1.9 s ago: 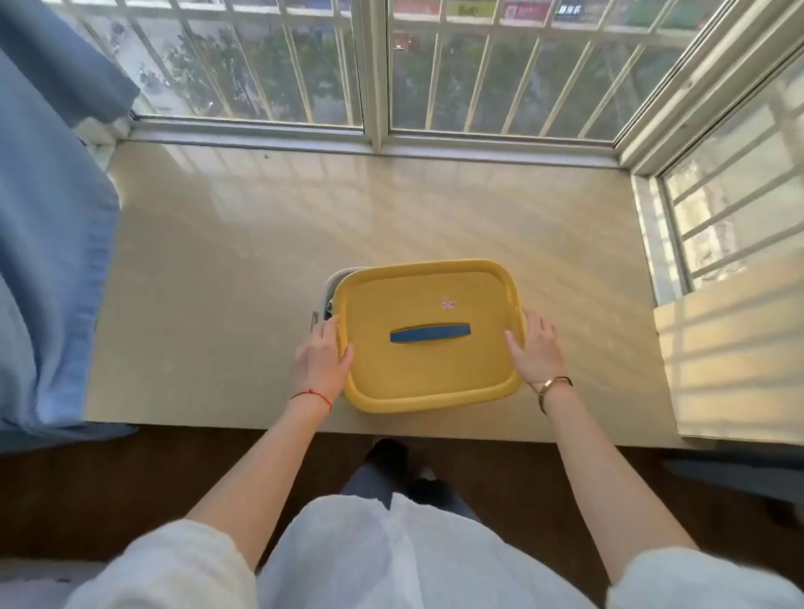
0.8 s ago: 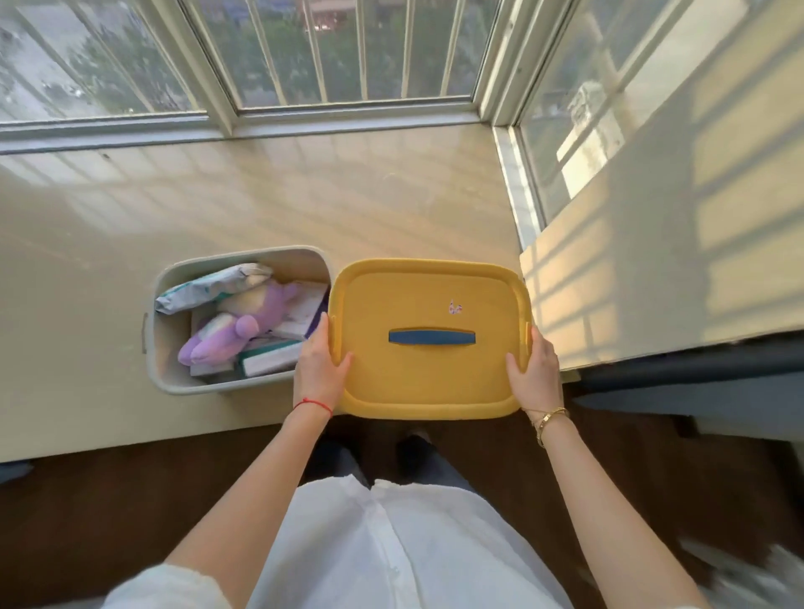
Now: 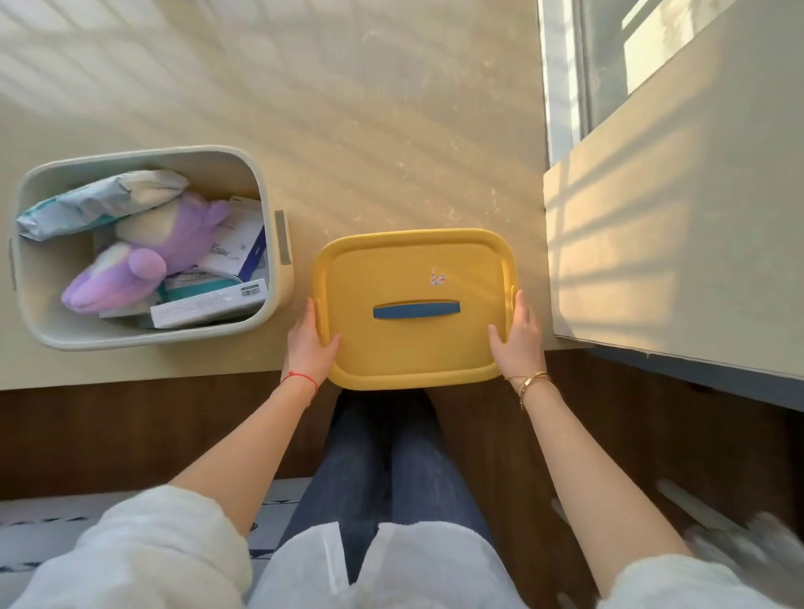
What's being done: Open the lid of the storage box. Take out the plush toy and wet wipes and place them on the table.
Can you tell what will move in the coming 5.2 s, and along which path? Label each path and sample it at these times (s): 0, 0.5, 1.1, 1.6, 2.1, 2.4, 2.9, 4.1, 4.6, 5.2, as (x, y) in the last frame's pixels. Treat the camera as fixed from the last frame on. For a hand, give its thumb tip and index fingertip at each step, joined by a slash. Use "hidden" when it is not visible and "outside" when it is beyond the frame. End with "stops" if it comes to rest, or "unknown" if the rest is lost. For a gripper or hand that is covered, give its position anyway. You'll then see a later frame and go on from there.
purple plush bear: (148, 255) (148, 255) (148, 255) (148, 255) (148, 255) (144, 260) (143, 272) outside outside outside
teal and white wet wipes pack: (100, 205) (100, 205) (100, 205) (100, 205) (100, 205) (99, 201) (91, 195) outside outside outside
left hand: (341, 334)/(305, 297) (323, 352)/(313, 320) (92, 460)/(86, 427) outside outside (82, 265)/(80, 245) (100, 269)/(88, 250) outside outside outside
right hand: (492, 325)/(524, 291) (482, 341)/(489, 309) (329, 406)/(333, 365) (132, 396)/(133, 355) (82, 235)/(96, 188) (109, 219)/(98, 167) (111, 204)/(91, 167) outside outside outside

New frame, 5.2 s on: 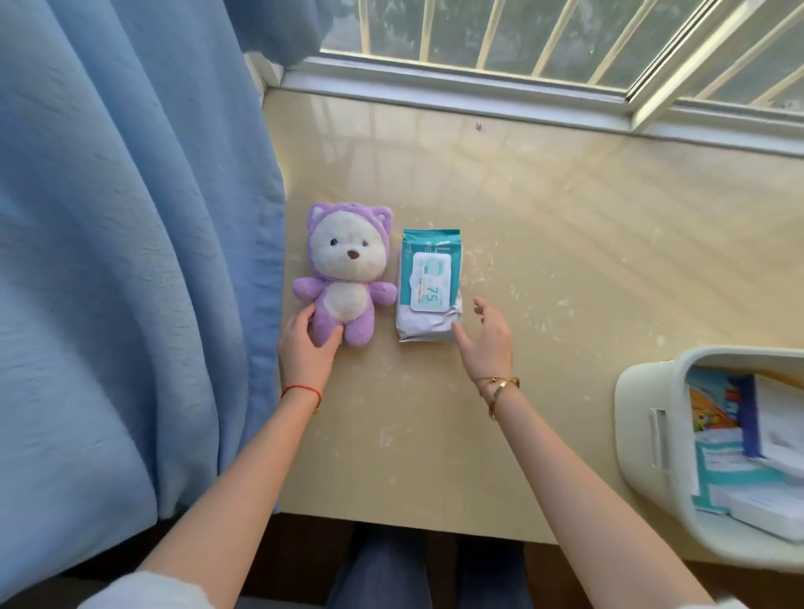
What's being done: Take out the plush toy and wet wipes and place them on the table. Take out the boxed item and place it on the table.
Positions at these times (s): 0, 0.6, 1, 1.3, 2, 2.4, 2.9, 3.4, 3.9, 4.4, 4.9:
long white carton: (675, 435) (675, 435) (675, 435) (675, 435) (693, 440) (756, 461) (588, 499) (336, 458) (335, 425) stops
white and blue carton: (773, 423) (773, 423) (773, 423) (773, 423) (779, 427) outside (707, 471) (435, 446) (406, 422) stops
left hand: (343, 327)/(324, 308) (585, 471)/(582, 438) (789, 512)/(778, 473) (744, 466)/(710, 423) (709, 468)/(673, 418) (769, 473)/(738, 421) (610, 529)/(547, 467) (332, 475)/(304, 429) (331, 437)/(311, 401) (324, 442)/(310, 415) (580, 525)/(570, 490)
right hand: (454, 323)/(474, 304) (769, 498)/(783, 461) outside outside (791, 455)/outside outside (735, 529)/(757, 449) (428, 481)/(464, 426) (392, 446)/(428, 405) (439, 453)/(465, 420) (752, 547)/(770, 509)

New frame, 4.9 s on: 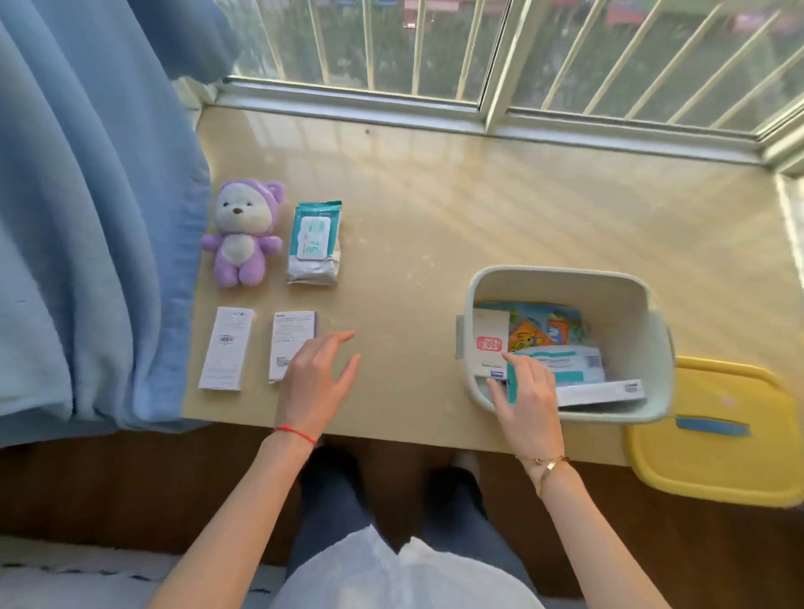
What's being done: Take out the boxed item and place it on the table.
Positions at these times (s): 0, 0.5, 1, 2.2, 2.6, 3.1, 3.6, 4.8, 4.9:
white and blue carton with red logo: (490, 343) (490, 343) (491, 342) (514, 329) (433, 338) (222, 339) (189, 335) (294, 343) (294, 343)
long white carton: (599, 393) (599, 393) (574, 384) (585, 352) (538, 336) (349, 334) (287, 324) (221, 338) (222, 339)
left hand: (354, 357)/(350, 335) (524, 354)/(516, 330) (506, 359)/(481, 338) (515, 338)/(499, 300) (434, 352)/(406, 316) (205, 354)/(182, 324) (163, 342)/(150, 318) (124, 359)/(122, 346) (118, 363)/(116, 351)
right hand: (489, 381)/(504, 355) (619, 405)/(622, 371) (596, 389)/(582, 368) (615, 349)/(619, 332) (568, 333)/(569, 317) (353, 330)/(367, 313) (281, 313)/(303, 303) (215, 329)/(234, 319) (215, 329)/(232, 320)

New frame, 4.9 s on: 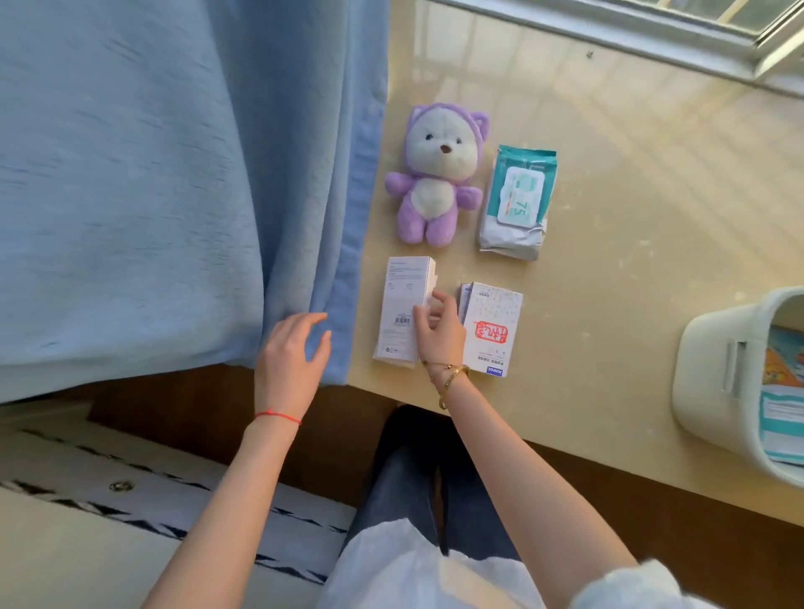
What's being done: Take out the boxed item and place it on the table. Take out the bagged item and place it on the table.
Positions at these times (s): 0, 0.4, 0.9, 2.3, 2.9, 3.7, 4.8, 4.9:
teal and white wet wipes pack: (784, 423) (784, 423) (784, 423) (796, 431) outside outside (540, 183) (530, 184)
orange heat patch packet: (779, 369) (779, 369) (779, 369) (779, 369) (770, 400) outside (450, 260) (449, 262)
left hand: (325, 334)/(321, 318) (341, 329)/(339, 312) (488, 372)/(486, 350) (767, 385)/(746, 368) (755, 393)/(749, 374) outside/(801, 344) (424, 254)/(424, 243) (422, 255)/(429, 242)
right hand: (418, 305)/(430, 295) (431, 312)/(444, 296) (650, 435)/(662, 402) outside outside outside (549, 168)/(560, 180) (536, 169)/(549, 179)

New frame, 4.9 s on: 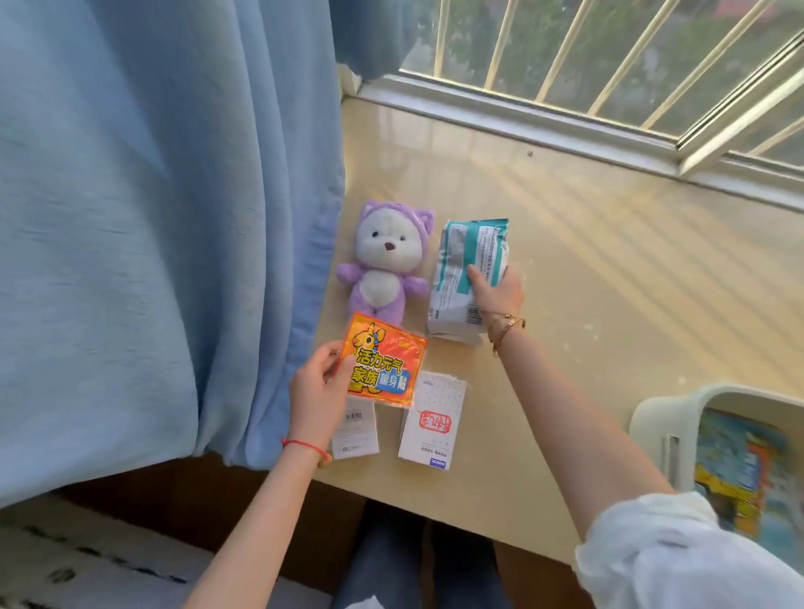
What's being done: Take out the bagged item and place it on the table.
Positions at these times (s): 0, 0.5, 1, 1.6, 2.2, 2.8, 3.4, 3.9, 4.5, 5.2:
orange heat patch packet: (382, 360) (457, 390) (519, 442) stops
orange heat patch packet: hidden hidden (751, 491) (751, 491) (751, 491) (751, 491) (773, 486) (786, 502) (800, 510) outside
blue pterosaur picture packet: (725, 465) (725, 465) (725, 465) (725, 465) (725, 465) (725, 465) (725, 465) (725, 486) (737, 486) (799, 509)
left hand: (352, 356)/(356, 347) (437, 375)/(447, 364) (516, 424)/(524, 403) (546, 467)/(556, 444) (782, 523)/(766, 489) (683, 484)/(655, 455) (679, 484)/(651, 444) (699, 489)/(659, 457) (739, 493)/(673, 450) outside/(748, 499)
right hand: (470, 266)/(485, 272) (527, 320)/(544, 305) (589, 465)/(606, 445) (696, 536)/(721, 507) outside (740, 484)/(779, 462) (775, 483)/(799, 472) (796, 494)/outside (803, 504)/outside outside

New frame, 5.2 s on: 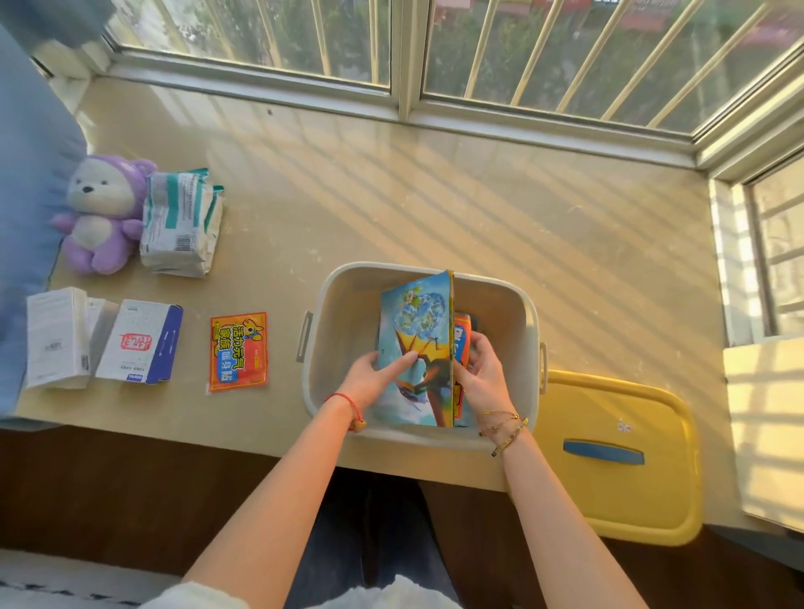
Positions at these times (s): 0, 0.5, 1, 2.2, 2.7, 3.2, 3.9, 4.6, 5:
orange heat patch packet: (461, 360) (425, 353) (262, 330) (247, 349) stops
blue pterosaur picture packet: (416, 352) (339, 327) (158, 278) (269, 253) stops
blue island picture packet: hidden (427, 371) (427, 371) (427, 371) (427, 371) (427, 371) (415, 362) (400, 344) (336, 316)
orange heat patch packet: hidden hidden hidden hidden hidden hidden (456, 370) (451, 349) (450, 326)
left hand: (417, 353)/(400, 358) (307, 348)/(301, 328) (120, 300)/(118, 283) (216, 258)/(220, 241) (188, 272)/(203, 257) (370, 335)/(365, 313) (398, 359)/(370, 340) (376, 343)/(368, 323) (310, 319)/(306, 303)
right hand: (444, 358)/(453, 337) (426, 346)/(442, 330) (264, 318)/(280, 302) (238, 335)/(265, 316) (304, 346)/(323, 322) (474, 368)/(487, 348) (462, 360)/(473, 346) (460, 359)/(465, 353) (465, 339)/(478, 327)

